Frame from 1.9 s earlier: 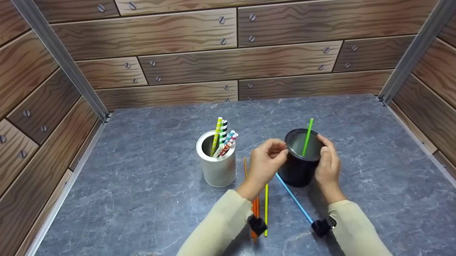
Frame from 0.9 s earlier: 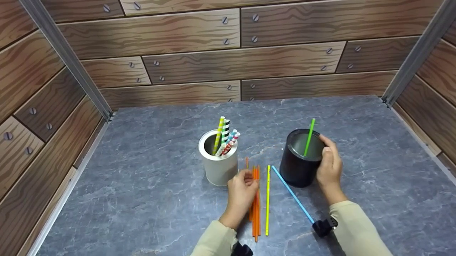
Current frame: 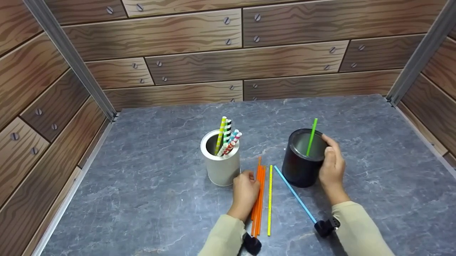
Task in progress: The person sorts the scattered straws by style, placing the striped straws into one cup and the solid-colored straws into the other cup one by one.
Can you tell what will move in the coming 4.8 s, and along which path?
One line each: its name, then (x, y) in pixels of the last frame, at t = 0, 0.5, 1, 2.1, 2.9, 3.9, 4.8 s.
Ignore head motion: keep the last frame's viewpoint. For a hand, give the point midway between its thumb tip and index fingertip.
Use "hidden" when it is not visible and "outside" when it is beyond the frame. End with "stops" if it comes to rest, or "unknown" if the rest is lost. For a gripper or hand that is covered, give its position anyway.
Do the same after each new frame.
orange straw: (258, 185) (258, 183) (258, 182) (264, 177) (269, 156) (274, 130) (292, 138)
left hand: (261, 181) (264, 182) (267, 181) (272, 170) (276, 151) (280, 134) (298, 141)

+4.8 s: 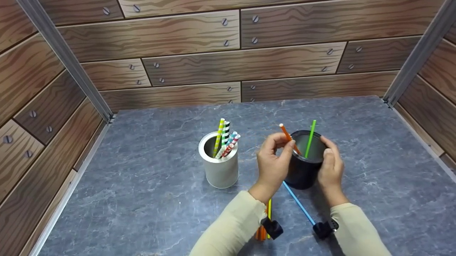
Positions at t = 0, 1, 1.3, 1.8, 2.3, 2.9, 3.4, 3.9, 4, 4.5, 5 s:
orange straw: (291, 140) (296, 141) (299, 144) (298, 147) (294, 145) stops
left hand: (296, 143) (303, 153) (304, 155) (303, 155) (291, 156) (270, 176) (267, 184) (268, 186) (268, 186) stops

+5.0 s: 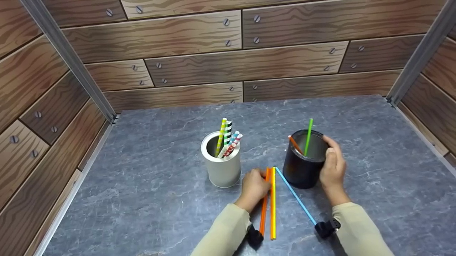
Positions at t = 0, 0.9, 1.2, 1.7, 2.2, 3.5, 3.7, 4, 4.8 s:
orange straw: (265, 203) (263, 193) (264, 189) (269, 173) (275, 152) (281, 141) (283, 142) (290, 146) (298, 151)
left hand: (273, 183) (271, 173) (272, 166) (275, 152) (278, 138) (277, 139) (281, 140) (288, 144) (301, 153)

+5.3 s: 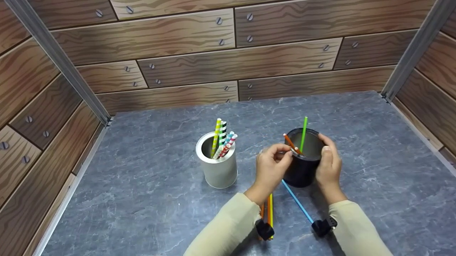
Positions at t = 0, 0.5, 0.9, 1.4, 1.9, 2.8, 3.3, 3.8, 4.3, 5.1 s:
orange straw: (263, 206) (263, 206) (263, 206) (263, 206) (266, 204) (258, 204) (258, 201) (260, 199) (265, 185) (262, 149)
left hand: (296, 154) (282, 158) (269, 167) (268, 178) (269, 178) (270, 180) (269, 177) (267, 174) (267, 160) (259, 135)

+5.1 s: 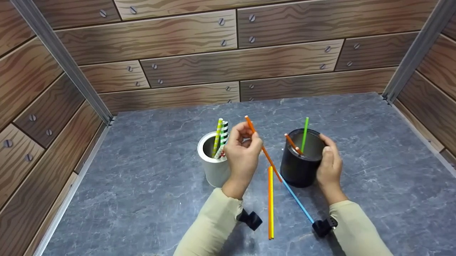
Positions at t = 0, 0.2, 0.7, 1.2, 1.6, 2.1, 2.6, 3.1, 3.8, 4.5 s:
orange straw: (264, 149) (265, 142) (274, 139) (279, 137) (284, 140) (290, 144) (302, 151) stops
left hand: (260, 135) (259, 133) (264, 135) (275, 141) (280, 143) (290, 147) (292, 150) (288, 151) (280, 165) (273, 179)

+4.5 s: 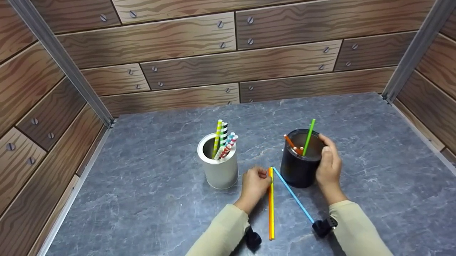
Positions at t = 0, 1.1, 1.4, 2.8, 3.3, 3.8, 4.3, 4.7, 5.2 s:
orange straw: (270, 204) (266, 204) (264, 203) (261, 201) (266, 189) (271, 176) (272, 155) (273, 144) (274, 144)
left hand: (273, 179) (275, 183) (275, 184) (270, 179) (271, 167) (274, 156) (272, 143) (268, 140) (269, 141)

